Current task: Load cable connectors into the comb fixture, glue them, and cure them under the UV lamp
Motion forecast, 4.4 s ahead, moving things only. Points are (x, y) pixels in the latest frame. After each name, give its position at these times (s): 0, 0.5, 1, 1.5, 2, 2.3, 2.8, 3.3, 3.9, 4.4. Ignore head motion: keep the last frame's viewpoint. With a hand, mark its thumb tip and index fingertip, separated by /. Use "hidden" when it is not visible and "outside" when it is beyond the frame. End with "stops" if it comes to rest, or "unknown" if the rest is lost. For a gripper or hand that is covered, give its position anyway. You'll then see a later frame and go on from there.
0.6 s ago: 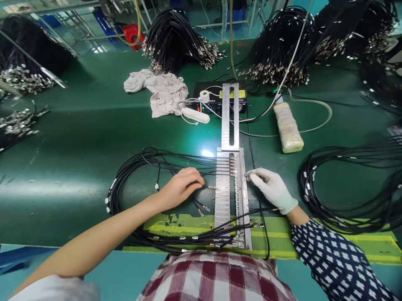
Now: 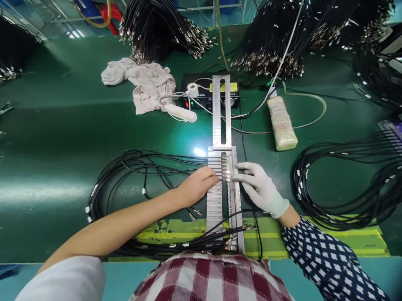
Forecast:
bundle of black cables with metal connectors: (128, 192) (119, 200) (122, 199) (126, 195) (127, 194) (128, 194) (125, 199) (120, 201) (124, 198) (126, 197)
left hand: (213, 182)/(218, 181) (192, 199)/(198, 191) (199, 189)/(202, 188) (205, 185)/(214, 184) (207, 183)/(216, 184) (208, 185)/(217, 184) (202, 190)/(214, 184) (178, 199)/(182, 200) (205, 190)/(214, 187) (207, 194)/(215, 189)
right hand: (244, 181)/(233, 176) (241, 185)/(233, 181) (241, 182)/(234, 179) (241, 181)/(234, 178) (241, 181)/(234, 179) (241, 180)/(234, 178) (241, 178)/(235, 177) (257, 200)/(247, 196) (252, 178)/(247, 176) (253, 178)/(247, 177)

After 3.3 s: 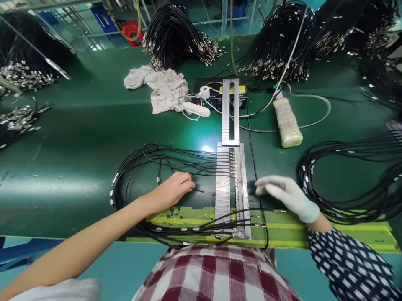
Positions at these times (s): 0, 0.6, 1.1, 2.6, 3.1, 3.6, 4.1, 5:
bundle of black cables with metal connectors: (142, 184) (146, 181) (149, 180) (150, 194) (157, 165) (154, 162) (156, 160) (164, 154)
metal comb fixture with hinged lid: (232, 175) (232, 175) (232, 175) (234, 160) stops
left hand: (190, 188)/(194, 188) (215, 181)/(223, 178) (217, 184)/(224, 180) (193, 216)/(196, 213) (176, 187)/(179, 191) (176, 181)/(176, 180) (168, 171)/(166, 171) (214, 169)/(222, 168)
right hand: (264, 189)/(255, 187) (259, 171)/(254, 170) (260, 171)/(255, 171) (249, 157)/(248, 150) (249, 157)/(247, 152) (249, 158)/(247, 153) (240, 171)/(237, 166) (255, 161)/(251, 165)

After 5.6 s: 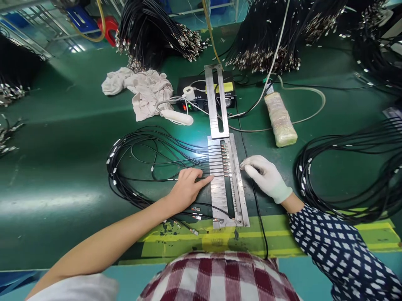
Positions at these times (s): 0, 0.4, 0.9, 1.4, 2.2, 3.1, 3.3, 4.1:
bundle of black cables with metal connectors: (149, 169) (148, 173) (149, 169) (152, 169) (152, 169) (145, 179) (144, 177) (147, 175)
left hand: (201, 180)/(213, 176) (206, 200)/(208, 200) (204, 186)/(212, 178) (200, 183)/(213, 178) (201, 185)/(212, 181) (182, 200)/(182, 201) (202, 190)/(207, 188) (210, 190)/(219, 184)

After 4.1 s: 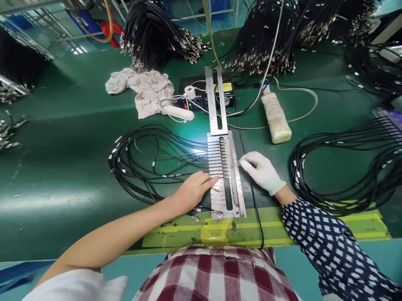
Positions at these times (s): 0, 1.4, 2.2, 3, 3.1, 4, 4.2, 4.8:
left hand: (209, 183)/(218, 178) (209, 187)/(218, 181) (208, 188)/(212, 187) (206, 193)/(217, 186) (202, 194)/(212, 187) (186, 202)/(188, 203) (205, 192)/(212, 190) (207, 191)/(217, 189)
right hand: (241, 161)/(241, 167) (240, 161)/(242, 167) (242, 168)/(242, 172) (242, 167)/(242, 172) (242, 170)/(242, 174) (243, 174)/(241, 175) stops

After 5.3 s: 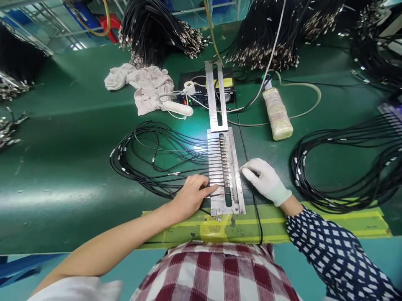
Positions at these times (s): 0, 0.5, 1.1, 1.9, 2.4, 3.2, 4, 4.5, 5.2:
left hand: (207, 189)/(218, 187) (205, 198)/(204, 197) (210, 192)/(217, 188) (203, 203)/(209, 197) (202, 193)/(214, 191) (192, 196)/(204, 190) (158, 187)/(159, 184) (227, 206)/(227, 201) (197, 200)/(201, 199)
right hand: (243, 169)/(242, 173) (243, 170)/(242, 173) (243, 169)/(242, 173) (246, 177)/(244, 179) (245, 177)/(245, 180) (245, 177)/(244, 180) (244, 176)/(244, 179) (232, 211)/(235, 199) (242, 185)/(240, 185)

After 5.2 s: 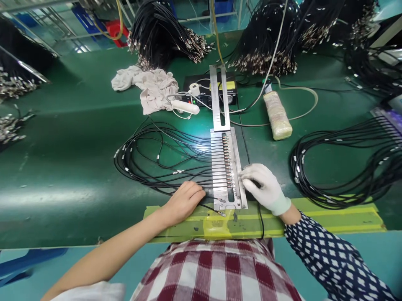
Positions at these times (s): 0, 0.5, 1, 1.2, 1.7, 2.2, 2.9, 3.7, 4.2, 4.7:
bundle of black cables with metal connectors: (156, 160) (157, 158) (159, 157) (160, 156) (158, 158) (156, 158) (158, 157) (152, 167) stops
tape-wrapped glue syringe: (276, 115) (276, 115) (276, 115) (276, 115) (276, 115) (276, 115) (276, 115) (281, 111) (287, 169) (262, 214)
left hand: (200, 196)/(204, 194) (209, 193)/(218, 190) (210, 194)/(220, 191) (211, 195)/(220, 191) (205, 207)/(212, 202) (208, 199)/(214, 195) (207, 201)/(219, 196) (216, 215)/(214, 212) (227, 209)/(225, 172) (226, 227)/(240, 197)
right hand: (244, 180)/(242, 180) (246, 175)/(244, 177) (246, 174)/(244, 177) (245, 174)/(243, 176) (246, 174)/(244, 177) (245, 173)/(245, 178) (246, 173)/(244, 177) (259, 124)/(266, 111) (291, 167)/(286, 138) (340, 153)/(294, 142)

